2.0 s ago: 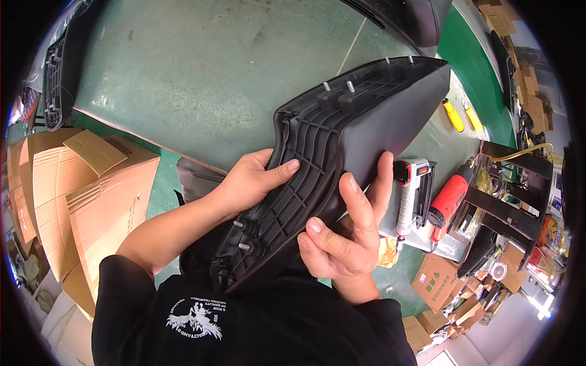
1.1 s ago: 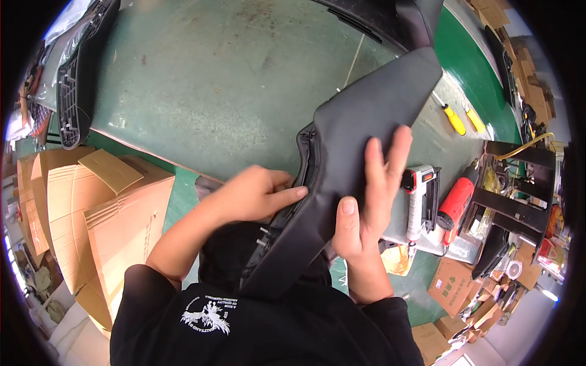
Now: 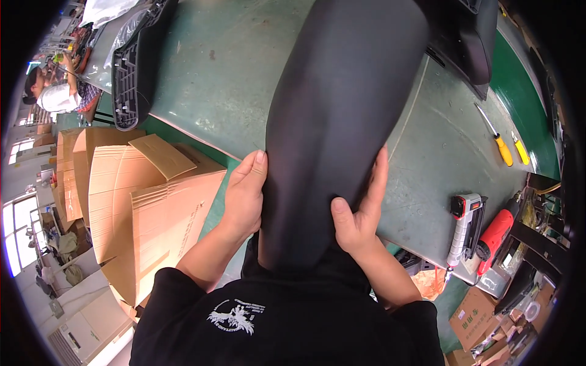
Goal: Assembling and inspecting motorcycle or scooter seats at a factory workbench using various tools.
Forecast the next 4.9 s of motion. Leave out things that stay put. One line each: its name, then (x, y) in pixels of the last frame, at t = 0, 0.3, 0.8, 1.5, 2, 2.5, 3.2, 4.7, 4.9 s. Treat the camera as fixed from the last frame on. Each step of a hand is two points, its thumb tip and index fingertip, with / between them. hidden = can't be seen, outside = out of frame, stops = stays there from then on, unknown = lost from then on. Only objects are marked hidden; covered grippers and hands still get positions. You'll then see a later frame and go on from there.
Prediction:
black motorcycle seat: (330, 119) (370, 149) (398, 167) (404, 166) (403, 167) (409, 178) (410, 180) (402, 169) (405, 172)
left hand: (258, 152)/(279, 154) (305, 167)/(324, 184) (364, 179)/(369, 196) (375, 198)/(366, 206) (384, 204)/(372, 208) (401, 229)/(398, 221) (392, 234)/(401, 220) (370, 173)/(336, 174) (366, 171)/(338, 177)
right hand: (332, 197)/(382, 149) (386, 206)/(411, 161) (379, 221)/(420, 173) (373, 226)/(393, 195) (386, 222)/(390, 213) (409, 238)/(419, 234) (406, 242)/(410, 228) (388, 211)/(396, 239) (387, 213)/(391, 241)

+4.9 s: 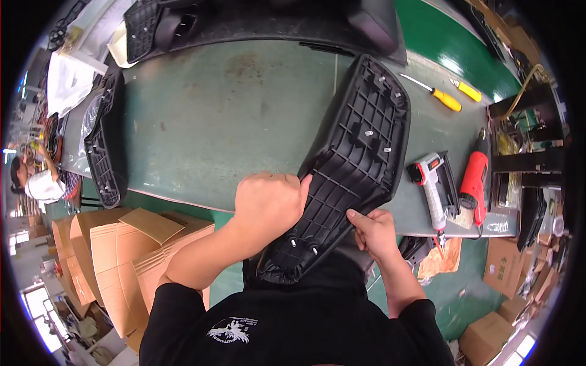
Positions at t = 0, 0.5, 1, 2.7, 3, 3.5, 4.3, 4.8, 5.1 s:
black motorcycle seat: (346, 169) (341, 172) (336, 171) (373, 184) (349, 194) (325, 188) (306, 167) (310, 142) (314, 138)
left hand: (307, 182)/(285, 196) (302, 192)/(280, 195) (270, 201)/(273, 189) (307, 269)/(275, 179) (259, 233)/(254, 165) (229, 202)/(232, 168) (216, 184)/(221, 164) (216, 201)/(220, 176) (223, 194)/(225, 170)
right hand: (349, 210)/(363, 234) (348, 214)/(359, 235) (391, 194)/(388, 178) (397, 270)/(416, 201) (378, 291)/(410, 201) (385, 264)/(389, 183) (339, 271)/(372, 193) (329, 272)/(380, 201) (327, 263)/(378, 197)

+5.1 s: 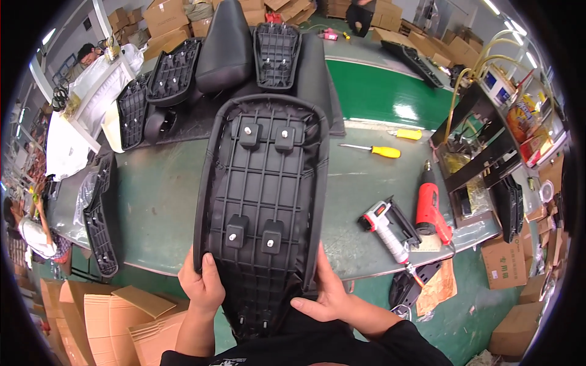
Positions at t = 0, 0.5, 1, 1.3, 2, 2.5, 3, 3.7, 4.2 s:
black motorcycle seat: (261, 210) (268, 230) (270, 270) (267, 275) (283, 266) (299, 260) (257, 225) (259, 226) (252, 228)
grey and red pneumatic staple gun: (388, 231) (388, 231) (388, 231) (388, 231) (388, 231) (385, 226) (381, 221) (364, 249) (329, 246)
left hand: (204, 256)/(204, 239) (200, 258)/(198, 242) (206, 280)/(202, 263) (181, 286)/(178, 263) (190, 279)/(185, 257) (216, 287)/(204, 261) (231, 235)/(240, 224) (240, 231)/(243, 221) (243, 231)/(246, 224)
right hand: (290, 302)/(316, 243) (320, 274)/(358, 206) (346, 244)/(343, 222) (356, 252)/(345, 233) (378, 241)/(360, 213) (378, 233)/(381, 201) (371, 226)/(378, 208) (358, 263)/(360, 262) (321, 257)/(325, 257)

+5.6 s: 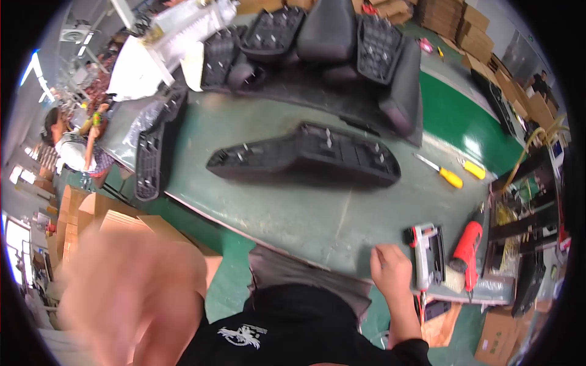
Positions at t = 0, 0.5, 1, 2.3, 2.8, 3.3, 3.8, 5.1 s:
black motorcycle seat: (307, 157) (307, 157) (307, 157) (323, 180) (350, 216) (337, 213) (283, 207) (262, 199)
right hand: (374, 253)/(377, 249) (354, 267)/(356, 263) (349, 262)/(352, 258) (396, 254)/(393, 218) (401, 245)/(368, 218) (338, 286)/(361, 231) (286, 308)/(309, 239) (293, 267)/(296, 263)

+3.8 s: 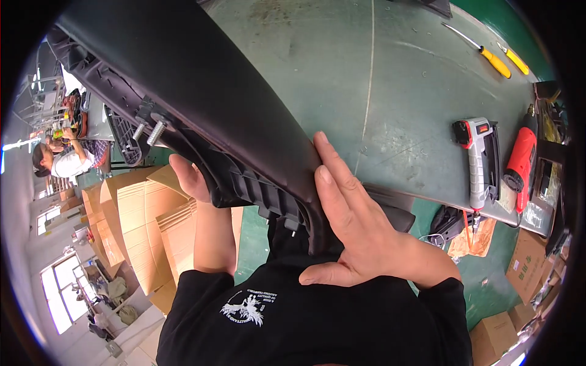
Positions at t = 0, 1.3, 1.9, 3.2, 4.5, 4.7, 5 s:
black motorcycle seat: (220, 128) (196, 131) (261, 117) (337, 114) (301, 103) (302, 107) (306, 113)
grey and red pneumatic staple gun: (478, 157) (478, 157) (478, 157) (478, 157) (489, 197) (471, 176) (459, 170)
left hand: (161, 165)/(188, 115) (191, 161)/(214, 131) (213, 195)/(256, 146) (299, 87)/(319, 72) (320, 66)/(325, 64) (324, 62)/(327, 63) (328, 67)/(324, 70)
right hand: (297, 280)/(309, 164) (296, 214)/(296, 211) (371, 202)/(383, 205) (409, 196)/(411, 191) (481, 228)/(482, 196) (475, 205)/(467, 167) (475, 196)/(463, 158)

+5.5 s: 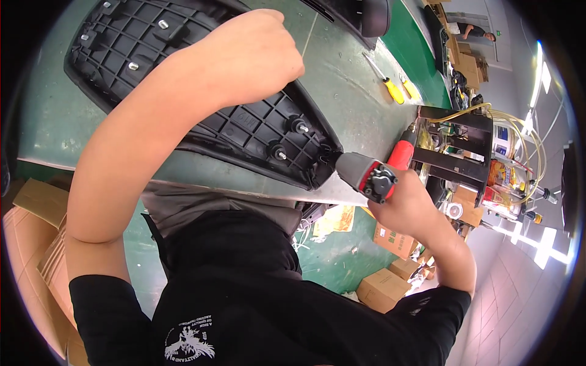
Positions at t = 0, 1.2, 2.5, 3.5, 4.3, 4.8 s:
black motorcycle seat: (206, 101) (229, 105) (253, 113) (201, 92) (307, 147) (313, 149)
grey and red pneumatic staple gun: (366, 177) (332, 221) (380, 201) (430, 202) stops
left hand: (269, 71)/(262, 72) (259, 110)/(286, 90) (270, 69)/(295, 65) (146, 112)/(150, 93) (182, 201)/(185, 132) (193, 211)/(209, 128)
right hand: (375, 199)/(376, 186) (312, 243)/(315, 222) (363, 212)/(369, 206) (304, 159)/(304, 144) (326, 209)/(343, 173) (339, 188)/(343, 169)

